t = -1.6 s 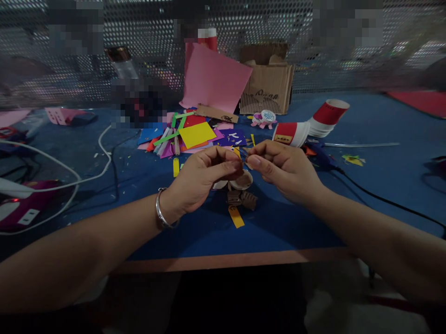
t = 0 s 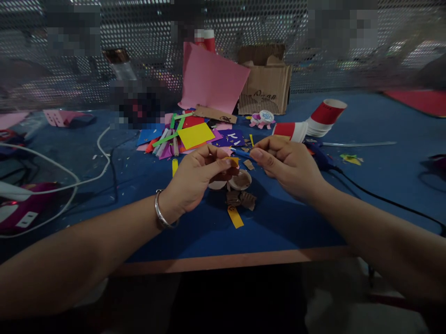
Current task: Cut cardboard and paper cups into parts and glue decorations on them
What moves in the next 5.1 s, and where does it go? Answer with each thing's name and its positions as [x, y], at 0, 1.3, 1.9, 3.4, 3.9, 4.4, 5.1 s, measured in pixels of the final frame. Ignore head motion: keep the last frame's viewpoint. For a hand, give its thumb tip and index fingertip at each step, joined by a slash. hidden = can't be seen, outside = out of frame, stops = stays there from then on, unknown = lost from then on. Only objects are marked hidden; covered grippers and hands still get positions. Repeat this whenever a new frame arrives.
short pointed yellow paper strip: [234, 162] [231, 165] [231, 164] hidden hidden [216, 208] [216, 208]
left hand: [237, 162]/[225, 158] [245, 177]/[226, 153] [235, 164]/[226, 154] [243, 226]/[239, 211] [234, 201]/[240, 197] [234, 177]/[236, 172] [234, 175]/[234, 177]
right hand: [247, 152]/[255, 161] [237, 171]/[242, 173] [242, 163]/[254, 166] [253, 172]/[261, 168] [258, 168]/[264, 170] [261, 162]/[265, 165] [315, 144]/[328, 148]

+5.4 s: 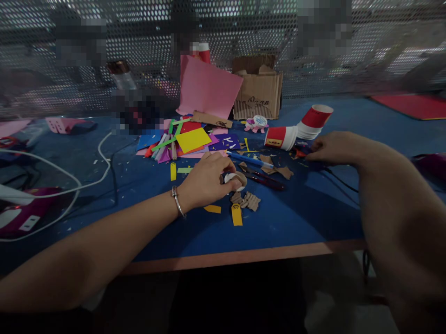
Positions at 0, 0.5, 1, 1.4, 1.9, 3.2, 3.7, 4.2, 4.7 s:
small brown cardboard disc: [238, 179] [238, 180] [239, 180] [238, 179] [233, 165] [224, 156] stops
blue hot glue gun: [307, 150] [308, 138] [311, 137] [312, 137] [326, 129] [272, 127] stops
left hand: [239, 182]/[232, 177] [240, 183]/[232, 177] [240, 184]/[232, 177] [239, 185]/[232, 179] [235, 168]/[233, 160] [225, 158]/[221, 149] stops
right hand: [305, 157]/[319, 160] [307, 140]/[311, 146] [303, 143]/[311, 143] [298, 144]/[315, 146] [321, 137]/[340, 137] [277, 146]/[286, 126] [279, 145]/[285, 128] stops

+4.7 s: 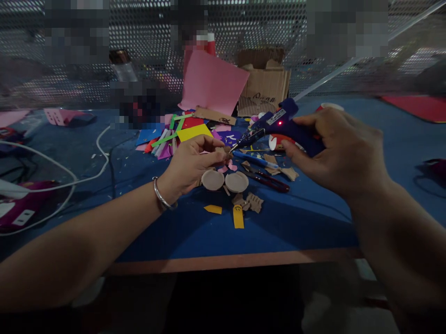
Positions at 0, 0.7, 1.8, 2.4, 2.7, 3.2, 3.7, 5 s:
yellow paper tag with black drawing: [238, 217] [238, 217] [238, 217] [233, 220] [232, 220] [233, 222] [233, 218] [246, 162]
small brown cardboard disc: [224, 153] [228, 147] [231, 154] [228, 155] [227, 157] [229, 159] [229, 160] [239, 175]
blue hot glue gun: [282, 123] [319, 105] [312, 144] [320, 161] stops
left hand: [228, 155]/[221, 146] [229, 150]/[223, 142] [235, 156]/[228, 150] [232, 163]/[224, 151] [233, 166]/[226, 150] [236, 167]/[228, 152] [234, 164]/[229, 155] [246, 180]/[239, 166]
right hand: [285, 143]/[290, 125] [321, 120]/[332, 109] [278, 159]/[284, 155] [239, 221]/[228, 207] [240, 223]/[228, 213] [241, 225]/[228, 217] [240, 222]/[231, 219] [245, 162]/[252, 160]

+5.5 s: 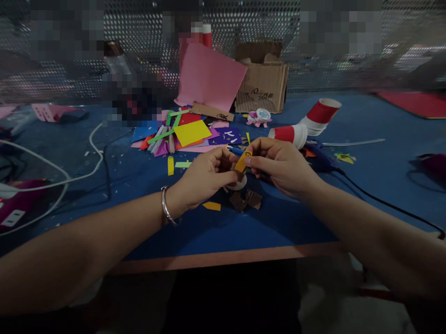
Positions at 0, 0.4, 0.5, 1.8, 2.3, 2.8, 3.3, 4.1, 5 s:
yellow paper tag with black drawing: [244, 160] [245, 159] [245, 159] [243, 155] [231, 147] [224, 148] [214, 151] stops
small brown cardboard disc: [238, 173] [238, 173] [238, 173] [237, 172] [239, 159] [236, 154] [229, 152] stops
blue hot glue gun: [318, 156] [318, 156] [318, 156] [318, 156] [318, 156] [318, 156] [318, 156] [318, 153] [334, 132]
left hand: [243, 178]/[237, 164] [242, 168]/[236, 165] [243, 169]/[237, 164] [240, 163]/[231, 156] [238, 155]/[231, 151] [247, 165]/[239, 145] [241, 165]/[227, 143] [238, 166]/[230, 146] [241, 166]/[229, 146]
right hand: [239, 162]/[248, 159] [238, 163]/[247, 161] [237, 163]/[247, 161] [235, 171]/[245, 158] [235, 165]/[246, 162] [239, 168]/[244, 162] [309, 140]/[311, 136] [315, 159]/[324, 159] [325, 139]/[340, 143]

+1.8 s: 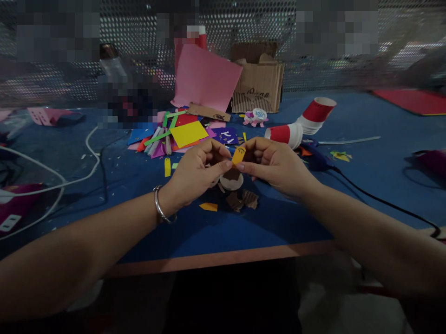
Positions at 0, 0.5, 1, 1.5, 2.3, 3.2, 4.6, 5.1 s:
yellow paper tag with black drawing: [238, 155] [226, 148] [219, 149] [209, 152] [211, 154] stops
small brown cardboard disc: [233, 173] [234, 160] [231, 155] [225, 153] [226, 157] stops
blue hot glue gun: [314, 154] [314, 154] [314, 154] [314, 154] [314, 152] [329, 131] [273, 123] [275, 123]
left hand: [236, 163]/[227, 157] [233, 156]/[227, 151] [242, 165]/[234, 145] [236, 166]/[223, 143] [234, 167]/[225, 147] stops
right hand: [231, 171]/[241, 159] [230, 165]/[241, 162] [235, 168]/[240, 162] [305, 139]/[307, 135] [312, 158]/[321, 158] [321, 138]/[336, 142] [282, 144]/[293, 124] [282, 143]/[294, 122]

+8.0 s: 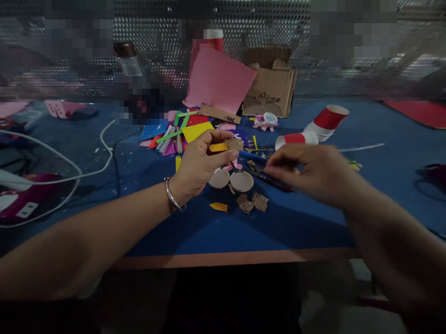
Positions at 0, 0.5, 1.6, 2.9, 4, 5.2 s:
short pointed yellow paper strip: [219, 206] [214, 207] [248, 140] [249, 142] [245, 146] [247, 156]
yellow paper tag with black drawing: [218, 148] [212, 147] [218, 158] [230, 164] [225, 175] [230, 158]
small brown cardboard disc: [234, 145] [228, 143] [231, 150] [239, 156] [238, 162] [239, 155]
blue hot glue gun: [330, 150] [330, 161] stops
left hand: [242, 155]/[231, 137] [236, 154]/[225, 136] [237, 162]/[227, 147] [253, 168]/[231, 152] [242, 160]/[223, 149] [229, 157]/[237, 154]
right hand: [270, 171]/[271, 172] [217, 205]/[218, 205] [247, 139]/[254, 141] [241, 146]/[252, 145] [234, 151]/[248, 146] [237, 150]/[250, 142]

